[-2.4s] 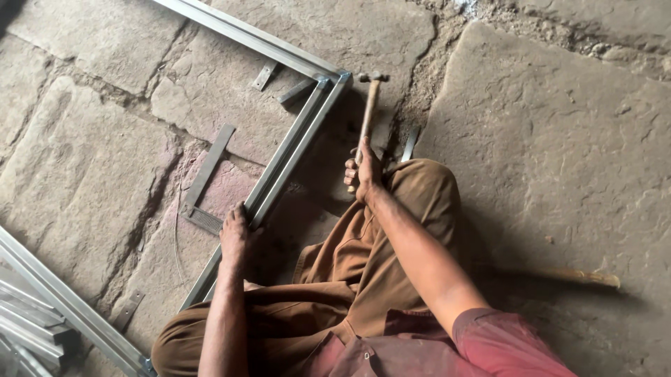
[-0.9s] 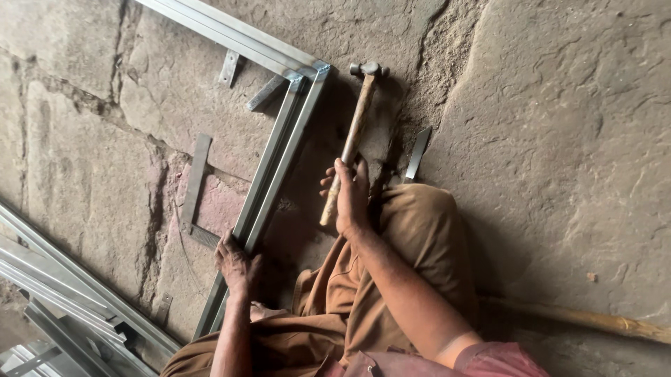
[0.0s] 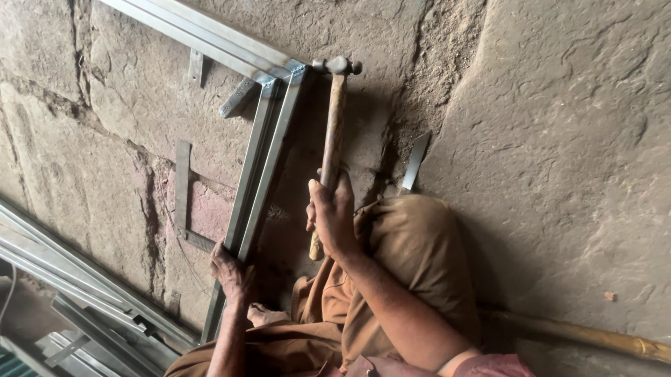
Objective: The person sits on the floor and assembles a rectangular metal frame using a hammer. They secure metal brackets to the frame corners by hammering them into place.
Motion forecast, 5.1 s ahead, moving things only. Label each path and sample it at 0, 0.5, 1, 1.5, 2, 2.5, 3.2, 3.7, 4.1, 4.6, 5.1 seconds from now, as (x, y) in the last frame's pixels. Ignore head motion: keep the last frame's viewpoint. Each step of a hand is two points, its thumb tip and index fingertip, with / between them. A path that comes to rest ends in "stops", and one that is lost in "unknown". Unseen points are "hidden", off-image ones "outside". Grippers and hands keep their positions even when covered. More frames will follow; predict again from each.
wooden-handled ball-peen hammer: (330, 152) (334, 144) (350, 137) (359, 130) (368, 108) (368, 106) (373, 97) (362, 130) (367, 123) (371, 114) (371, 110)
left hand: (252, 267)/(222, 240) (264, 243)/(219, 227) (285, 247)/(240, 235) (294, 241)/(272, 229) (196, 333)/(172, 340) (259, 360)/outside outside/(254, 371) outside/(258, 375) outside outside/(288, 374) outside
right hand: (311, 180)/(318, 170) (316, 163)/(323, 157) (332, 140)/(339, 144) (330, 114)/(339, 133) (340, 91)/(347, 107) (341, 89)/(347, 107) (344, 82)/(350, 95) (333, 115)/(335, 122) (336, 107)/(342, 115) (341, 97)/(348, 111) (343, 95)/(351, 107)

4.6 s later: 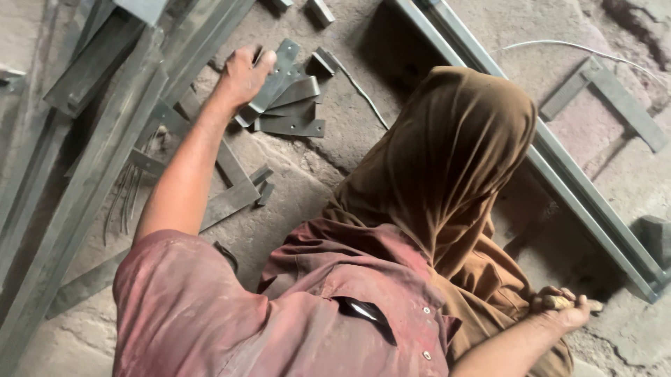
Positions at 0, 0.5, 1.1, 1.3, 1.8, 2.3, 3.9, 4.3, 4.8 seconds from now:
flat metal bracket with bent end: (276, 49) (271, 46) (304, 12) stops
flat metal bracket with bent end: (269, 82) (274, 61) (280, 35) (284, 37) (284, 37) (284, 37) (284, 37) (284, 37) hidden
flat metal bracket with bent end: hidden (262, 96) (262, 96) (271, 86) (267, 75) (268, 85) (285, 8) stops
flat metal bracket with bent end: hidden hidden hidden hidden hidden (276, 94) (276, 94) (279, 100) (280, 33)
left hand: (271, 60)/(268, 67) (274, 71)/(255, 51) (261, 63)/(257, 40) (278, 107)/(267, 68) (273, 98)/(257, 71) (276, 102)/(272, 81) (286, 33)/outside (280, 101)/(270, 79) (291, 110)/(282, 84)

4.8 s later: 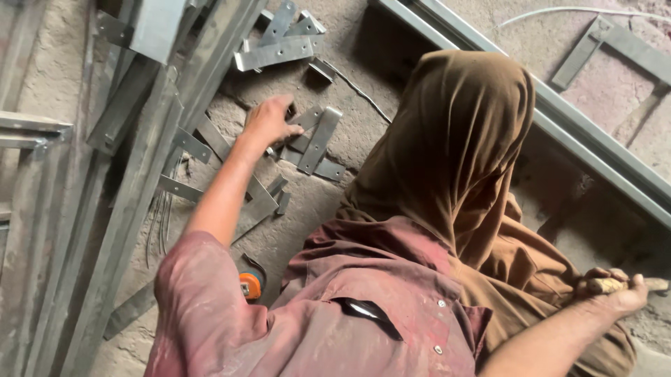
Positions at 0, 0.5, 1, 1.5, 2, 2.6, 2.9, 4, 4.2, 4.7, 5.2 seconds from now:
flat metal bracket with bent end: (298, 126) (289, 59) (289, 66) (289, 66) (289, 66) (289, 66) (289, 66) (289, 66) (295, 64) hidden hidden
flat metal bracket with bent end: (320, 140) (320, 140) (304, 111) (266, 52) (269, 40) hidden hidden hidden hidden hidden hidden
flat metal bracket with bent end: (320, 167) (320, 167) (320, 167) (320, 167) (320, 167) (320, 167) (317, 166) (259, 48) (286, 30) (313, 47) (305, 57)
left hand: (299, 122)/(287, 98) (308, 105)/(291, 97) (305, 106)/(300, 105) (266, 40)/(264, 33) (279, 80)/(273, 60) (285, 106)/(277, 87) (294, 152)/(292, 138) (306, 95)/(283, 45) (304, 83)/(270, 10) (310, 99)/(281, 26) (303, 93)/(273, 75)

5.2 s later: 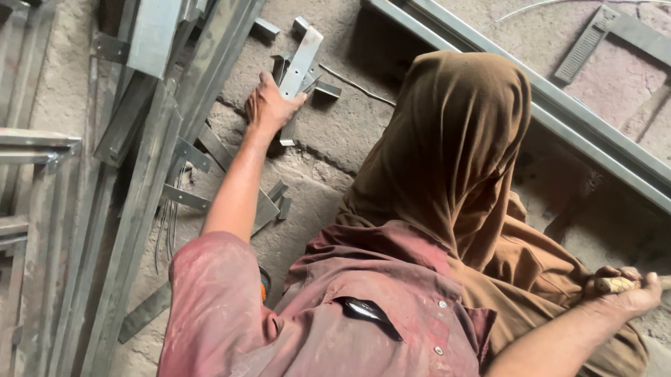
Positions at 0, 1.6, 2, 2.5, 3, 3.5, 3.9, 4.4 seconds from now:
wooden-handled ball-peen hammer: (633, 284) (655, 284) (634, 257) (634, 257) (633, 258) (626, 255) (636, 257) (640, 262)
flat metal bracket with bent end: (300, 63) (282, 68) stops
small metal channel piece: (327, 91) (327, 91) (331, 91) (334, 91) (331, 84) (319, 81) (318, 102) (260, 23)
right hand: (666, 272)/(645, 269) (633, 257)/(649, 287) (618, 242)/(637, 263) (620, 244)/(624, 249) (617, 243)/(621, 249) (592, 227)/(625, 260) (607, 222)/(646, 252) (608, 226)/(646, 250)

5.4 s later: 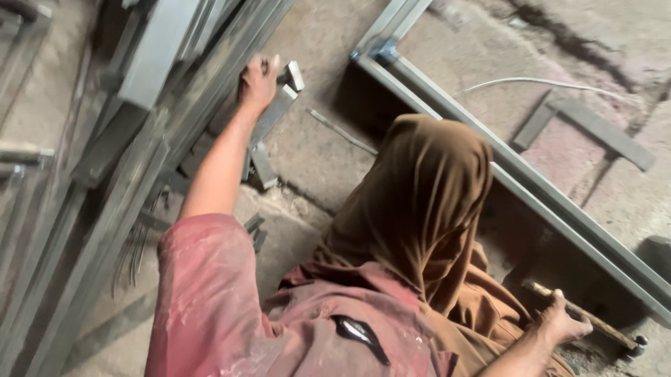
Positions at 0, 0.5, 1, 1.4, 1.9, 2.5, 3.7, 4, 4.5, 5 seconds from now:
wooden-handled ball-peen hammer: (585, 317) (582, 312) (582, 309) (584, 312) (592, 318) (591, 318) (628, 337) (615, 184) (433, 49) (438, 58)
small metal channel piece: (265, 68) hidden hidden hidden (280, 31) stops
left hand: (283, 53)/(272, 61) (220, 136)/(223, 134) (262, 257)/(250, 234) (266, 228)/(263, 206) (273, 223)/(273, 192) (267, 211)/(279, 202) (352, 107)/(360, 88) (449, 129)/(462, 96) (450, 109)/(454, 100) (451, 109)/(456, 95)
right hand: (558, 286)/(586, 309) (581, 293)/(617, 305) (606, 279)/(627, 283) (605, 275)/(619, 276) (583, 270)/(601, 270) (580, 275)/(599, 285) (634, 324)/outside (577, 197)/(577, 208) (442, 80)/(442, 43) (450, 80)/(443, 51)

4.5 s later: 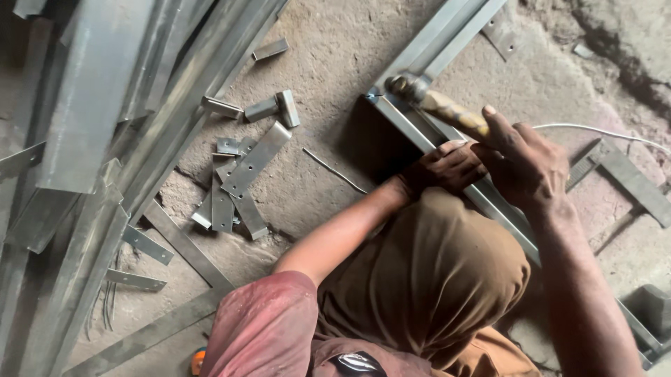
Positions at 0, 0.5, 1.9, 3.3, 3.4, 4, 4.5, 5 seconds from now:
wooden-handled ball-peen hammer: (477, 126) (479, 129) (473, 163) (455, 154) (473, 153) (550, 353) (483, 346) (531, 352)
left hand: (477, 169)/(483, 159) (478, 172)/(488, 158) (468, 170)/(477, 159) (469, 165)/(487, 156) (467, 169)/(485, 159) (466, 186)/(487, 156) (456, 183)/(480, 151) (391, 210)/(405, 186)
right hand: (477, 148)/(487, 108) (486, 144)/(484, 109) (449, 168)/(402, 147) (453, 167)/(428, 116) (462, 172)/(454, 117) (540, 344)/(543, 334) (480, 333)/(475, 328) (527, 334)/(523, 331)

